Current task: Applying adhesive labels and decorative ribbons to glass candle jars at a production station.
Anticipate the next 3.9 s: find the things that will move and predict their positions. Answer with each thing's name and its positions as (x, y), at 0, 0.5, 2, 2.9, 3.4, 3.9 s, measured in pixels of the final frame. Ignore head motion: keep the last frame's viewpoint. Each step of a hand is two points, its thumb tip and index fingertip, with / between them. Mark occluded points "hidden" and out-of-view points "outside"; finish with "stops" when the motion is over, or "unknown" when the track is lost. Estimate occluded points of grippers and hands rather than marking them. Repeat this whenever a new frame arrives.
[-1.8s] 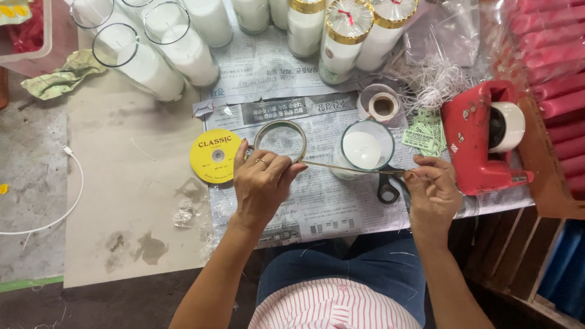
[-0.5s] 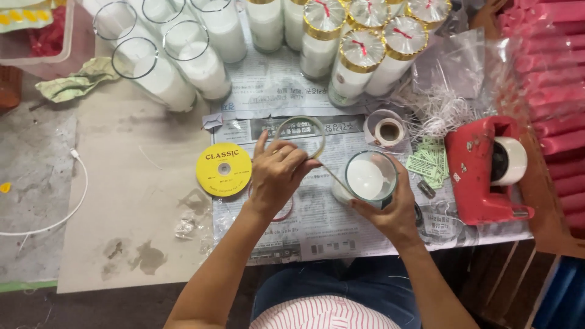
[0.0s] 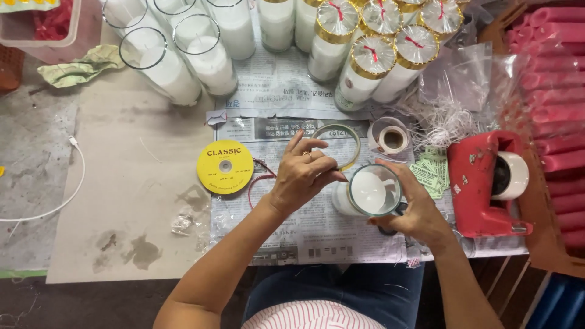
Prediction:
gold tape roll: (335, 148) (330, 168) (319, 165) (326, 139) (328, 163) (320, 185)
glass jar with white candle: (371, 191) (377, 196) (367, 193) (361, 197) (371, 193) (373, 192)
left hand: (347, 177)/(333, 169) (352, 200)/(332, 196) (344, 196)/(327, 193) (333, 172)/(320, 163) (348, 193)/(332, 189) (348, 204)/(334, 209)
right hand: (365, 224)/(377, 161) (357, 227)/(400, 187) (365, 224)/(364, 165) (347, 221)/(382, 173) (377, 221)/(373, 165) (336, 207)/(406, 181)

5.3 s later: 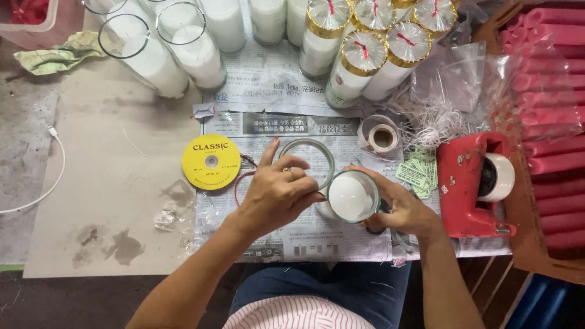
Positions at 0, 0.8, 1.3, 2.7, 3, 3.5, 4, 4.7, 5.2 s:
gold tape roll: (306, 164) (296, 177) (316, 136) (296, 186) (270, 146) (323, 147) (300, 166) (292, 175) (289, 178)
glass jar with white candle: (351, 196) (350, 191) (344, 200) (349, 192) (347, 196) (343, 201) (340, 206) stops
black-handled scissors: (378, 219) (378, 219) (378, 219) (378, 219) (378, 219) (378, 219) (378, 219) (372, 200) (384, 219)
left hand: (326, 195)/(313, 193) (318, 205)/(302, 207) (318, 165)/(309, 159) (325, 207)/(310, 212) (280, 178)/(270, 177) (323, 174)/(318, 169) (315, 198)/(306, 194) (309, 203)/(299, 199) (286, 206)/(287, 206)
right hand: (363, 221)/(353, 169) (319, 205)/(372, 176) (330, 226)/(359, 172) (317, 212)/(375, 174) (320, 215)/(368, 178) (335, 236)/(352, 171) (344, 235)/(332, 177) (379, 221)/(384, 203) (435, 255)/(406, 198)

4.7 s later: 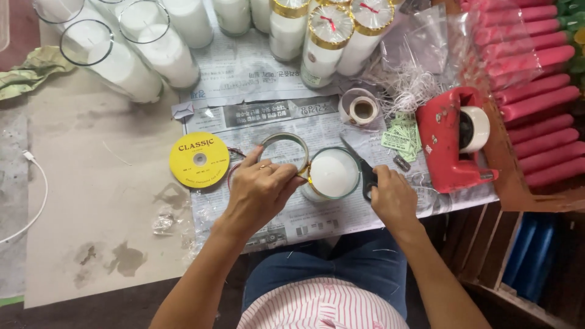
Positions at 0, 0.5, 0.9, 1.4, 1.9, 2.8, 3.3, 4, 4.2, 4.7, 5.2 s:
gold tape roll: (283, 156) (282, 158) (281, 158) (264, 140) (264, 135) stops
black-handled scissors: (364, 169) (379, 172) (329, 179) (334, 156) (344, 145) (371, 170) stops
strip of clear tape: hidden hidden hidden hidden hidden hidden hidden (486, 193) (458, 203) (413, 214) (343, 230)
left hand: (304, 178)/(294, 176) (283, 183)/(284, 183) (283, 178)/(273, 191) (272, 160)/(265, 174) (314, 210)/(314, 144) (331, 200)/(319, 151) (269, 191)/(262, 167) (272, 200)/(267, 180) (278, 202)/(274, 180) (346, 254)/(336, 236) (335, 230)/(334, 232)
right hand: (374, 190)/(376, 173) (430, 200)/(395, 152) (371, 195)/(384, 174) (356, 147)/(358, 154) (373, 180)/(368, 171) (315, 203)/(335, 166) (508, 168)/(505, 162) (498, 201)/(495, 197) (471, 198)/(467, 195) (411, 221)/(395, 230) (378, 208)/(356, 199)

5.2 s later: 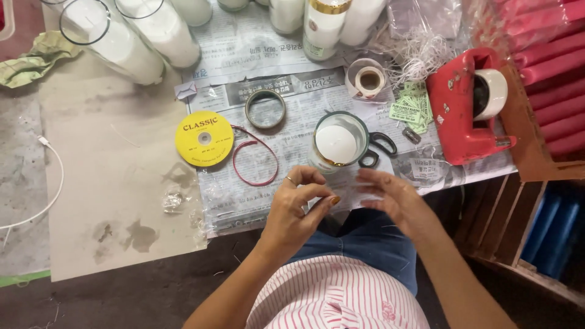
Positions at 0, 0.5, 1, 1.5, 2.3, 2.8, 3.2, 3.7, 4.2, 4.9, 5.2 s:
glass jar with white candle: (339, 141) (339, 141) (339, 141) (338, 139) (340, 136) (321, 131) (322, 132) (322, 132) (320, 134) (325, 133) (325, 133)
strip of clear tape: (344, 197) (338, 185) (338, 169) (338, 163) hidden hidden hidden hidden hidden hidden hidden
strip of clear tape: hidden hidden hidden hidden hidden hidden (486, 122) (486, 168) (444, 183) (338, 183) (342, 192)
left hand: (335, 198)/(334, 199) (320, 191)/(317, 186) (319, 165)/(316, 165) (319, 156)/(310, 153) (333, 157)/(329, 161) (342, 149)/(332, 152) (337, 159)/(319, 146) (295, 150)/(293, 143) (324, 168)/(306, 108) (328, 183)/(324, 186) (330, 188)/(329, 192)
right hand: (382, 177)/(360, 171) (354, 190)/(354, 186) (359, 171)/(361, 169) (358, 161)/(371, 152) (340, 164)/(343, 165) (502, 114)/(508, 100) (489, 124)/(487, 126) (503, 167)/(500, 168) (463, 180)/(453, 183) (349, 177)/(349, 190) (385, 163)/(361, 157)

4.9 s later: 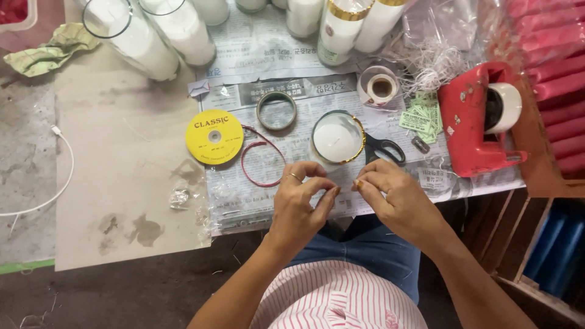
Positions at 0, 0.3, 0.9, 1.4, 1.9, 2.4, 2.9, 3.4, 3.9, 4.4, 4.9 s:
strip of clear tape: (346, 188) (351, 197) (340, 169) (336, 160) (337, 158) hidden hidden hidden hidden hidden hidden
strip of clear tape: hidden hidden hidden hidden hidden hidden hidden (519, 136) (459, 186) (413, 187) (345, 188)
left hand: (337, 187)/(332, 190) (339, 193)/(338, 196) (320, 173)/(316, 171) (319, 157)/(316, 155) (309, 154)/(304, 152) (331, 151)/(332, 158) (350, 155)/(332, 165) (343, 152)/(332, 136) (301, 161)/(302, 129) (358, 171)/(310, 120) (336, 190)/(332, 188)
right hand: (358, 182)/(357, 196) (394, 171)/(370, 163) (359, 168)/(362, 168) (355, 160)/(357, 158) (366, 155)/(369, 153) (339, 156)/(338, 156) (537, 133)/(542, 124) (534, 135)/(535, 135) (473, 180)/(476, 185) (388, 192)/(378, 196) (362, 184)/(352, 193)

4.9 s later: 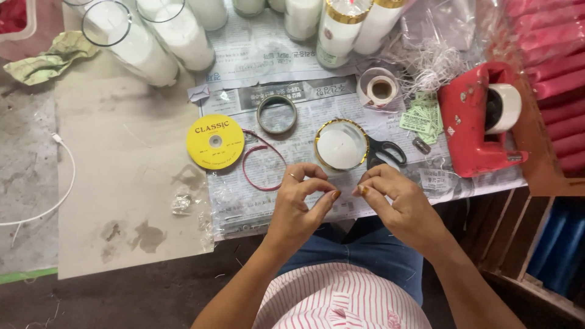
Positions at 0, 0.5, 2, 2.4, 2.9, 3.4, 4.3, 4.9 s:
strip of clear tape: (347, 192) (344, 193) (347, 166) hidden hidden hidden hidden hidden
strip of clear tape: hidden hidden hidden hidden hidden (525, 144) (370, 196) (350, 203)
left hand: (338, 194)/(335, 192) (333, 192)/(331, 192) (333, 175)/(338, 170) (342, 163)/(335, 165) (352, 168)/(319, 123) (327, 181)/(274, 138) (320, 184)/(302, 150) (340, 200)/(337, 202)
right hand: (364, 188)/(355, 197) (361, 200)/(349, 180) (354, 173)/(354, 171) (345, 164)/(344, 163) (540, 134)/(534, 133) (541, 162)/(540, 163) (385, 190)/(373, 200) (408, 194)/(369, 176)

